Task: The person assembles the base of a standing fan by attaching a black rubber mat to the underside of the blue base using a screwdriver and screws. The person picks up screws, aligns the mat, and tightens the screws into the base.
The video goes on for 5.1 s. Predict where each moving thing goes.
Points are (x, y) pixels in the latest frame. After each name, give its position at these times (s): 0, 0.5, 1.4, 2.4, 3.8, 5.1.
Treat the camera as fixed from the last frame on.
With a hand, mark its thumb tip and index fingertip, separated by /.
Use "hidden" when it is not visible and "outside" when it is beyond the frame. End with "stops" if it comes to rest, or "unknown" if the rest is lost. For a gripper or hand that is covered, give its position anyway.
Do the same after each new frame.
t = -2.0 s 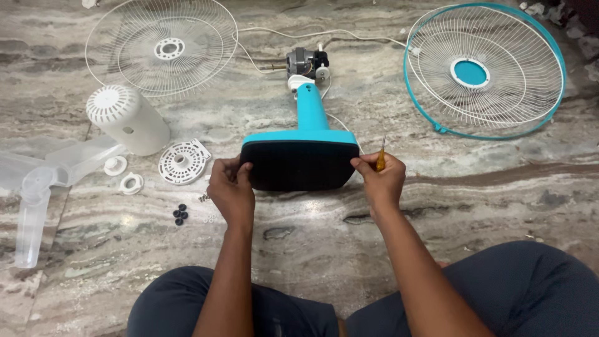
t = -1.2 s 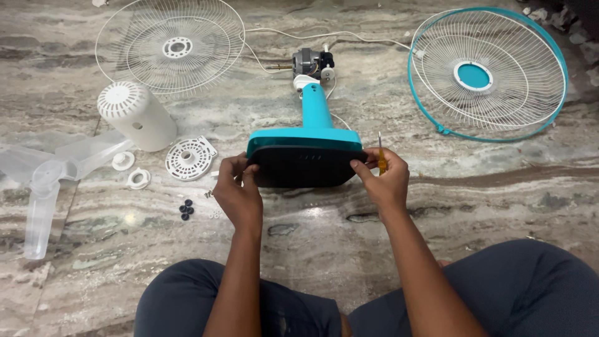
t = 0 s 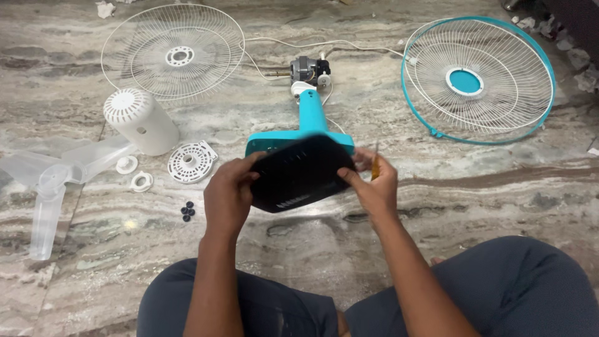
black base cover: (301, 173) (298, 174) (303, 166) (302, 164) (288, 149) (300, 167)
left hand: (247, 179)/(261, 156) (259, 162)/(244, 144) (251, 159)/(243, 151) (250, 157)/(242, 148) (245, 163)/(203, 154) (247, 166)/(240, 156)
right hand: (339, 171)/(353, 155) (343, 171)/(352, 164) (351, 158)/(360, 151) (353, 155)/(363, 153) (349, 160)/(351, 156) (344, 170)/(359, 170)

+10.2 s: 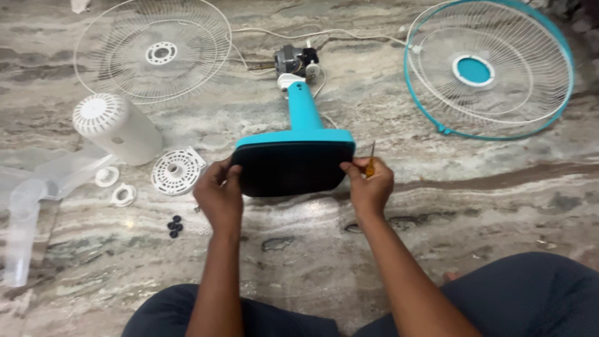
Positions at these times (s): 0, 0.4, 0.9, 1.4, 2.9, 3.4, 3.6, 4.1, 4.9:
blue fan stand with motor: (304, 115) (303, 115) (300, 117) (300, 117) (293, 118) (292, 117) (294, 120) (296, 116) (288, 113)
yellow-handled screwdriver: (371, 163) (371, 161) (375, 162) (369, 159) (373, 160) (369, 157) (372, 157) (358, 168) (366, 150)
left hand: (236, 166)/(231, 157) (238, 165)/(229, 154) (244, 164)/(233, 161) (244, 165)/(234, 146) (253, 184)/(239, 160) (253, 181)/(241, 152) (253, 180)/(239, 153) (250, 193)/(242, 169) (241, 156)/(233, 139)
right hand: (343, 162)/(353, 165) (347, 161)/(354, 164) (349, 163)/(355, 165) (347, 162)/(355, 153) (343, 164)/(357, 149) (338, 167)/(351, 149) (337, 168)/(351, 147) (330, 184)/(341, 161) (334, 159)/(347, 133)

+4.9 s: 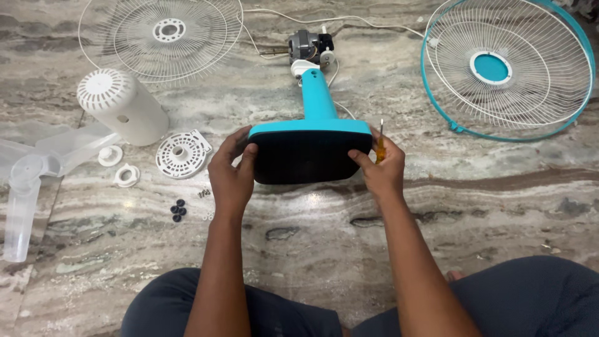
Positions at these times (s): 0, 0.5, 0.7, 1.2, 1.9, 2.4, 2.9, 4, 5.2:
yellow-handled screwdriver: (381, 144) (384, 148) (405, 161) (326, 207) (295, 223) (323, 236) (306, 224) (322, 205) (321, 202)
small metal screw: hidden hidden hidden hidden hidden hidden (243, 196) (301, 211) (303, 209)
left hand: (255, 145)/(248, 127) (263, 152)/(250, 128) (248, 161)/(225, 133) (228, 194)/(226, 190) (231, 203)/(228, 199) (230, 206)/(219, 196) (240, 196)/(237, 191) (301, 214)/(295, 194) (209, 211)/(208, 204)
right hand: (348, 152)/(363, 126) (348, 156)/(371, 129) (371, 157)/(393, 143) (310, 220)/(313, 212) (296, 240)/(294, 227) (328, 249)/(322, 238) (309, 234)/(305, 225) (304, 213)/(303, 216) (302, 210)/(303, 212)

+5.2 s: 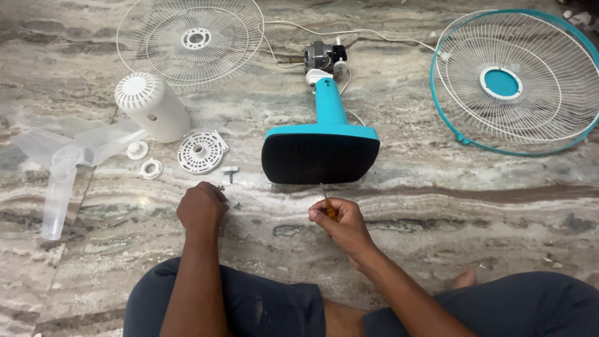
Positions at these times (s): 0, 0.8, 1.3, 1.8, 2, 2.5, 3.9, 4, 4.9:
black base cover: (319, 158) (319, 158) (319, 158) (319, 158) (319, 158) (319, 158) (325, 166) (334, 169) (347, 170)
yellow-handled screwdriver: (328, 206) (328, 209) (329, 213) (315, 205) (315, 204) (313, 203) (326, 197) (330, 197) (325, 175)
small metal screw: (311, 211) (309, 212) (311, 217) (294, 204) (292, 204) (294, 202) (305, 198) (309, 197) (302, 170)
small washer: hidden hidden (246, 199) (284, 199) (286, 201) (293, 202) hidden hidden hidden
left hand: (224, 208)/(223, 201) (222, 196)/(220, 198) (261, 190)/(258, 181) (284, 200)/(285, 197) (288, 203)/(289, 200) (291, 207)/(293, 202) (284, 153)/(285, 130) (293, 161)/(294, 138) (299, 170)/(301, 149)
right hand: (310, 212)/(311, 214) (308, 214)/(311, 216) (310, 220)/(311, 219) (295, 208)/(297, 209) (294, 208)/(295, 207) (297, 208)/(297, 207) (305, 199)/(309, 199) (309, 199)/(312, 198) (303, 173)/(309, 168)

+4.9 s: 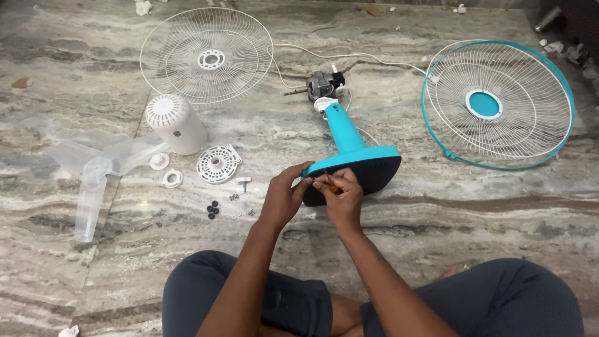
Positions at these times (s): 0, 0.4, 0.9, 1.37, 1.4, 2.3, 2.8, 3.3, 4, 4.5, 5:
yellow-handled screwdriver: (332, 184) (333, 183) (335, 181) (339, 181) (338, 181) (329, 185) (328, 185) (347, 183) (331, 192) (340, 186) (341, 193)
right hand: (314, 183)/(319, 178) (315, 181)/(318, 179) (317, 178)/(323, 179) (315, 179)/(323, 183) (316, 180)/(323, 182) (314, 179)/(320, 181) (314, 180)/(319, 178) (320, 180)/(322, 184) (318, 182)/(322, 179) (317, 182)/(317, 185) (318, 189)/(317, 191)

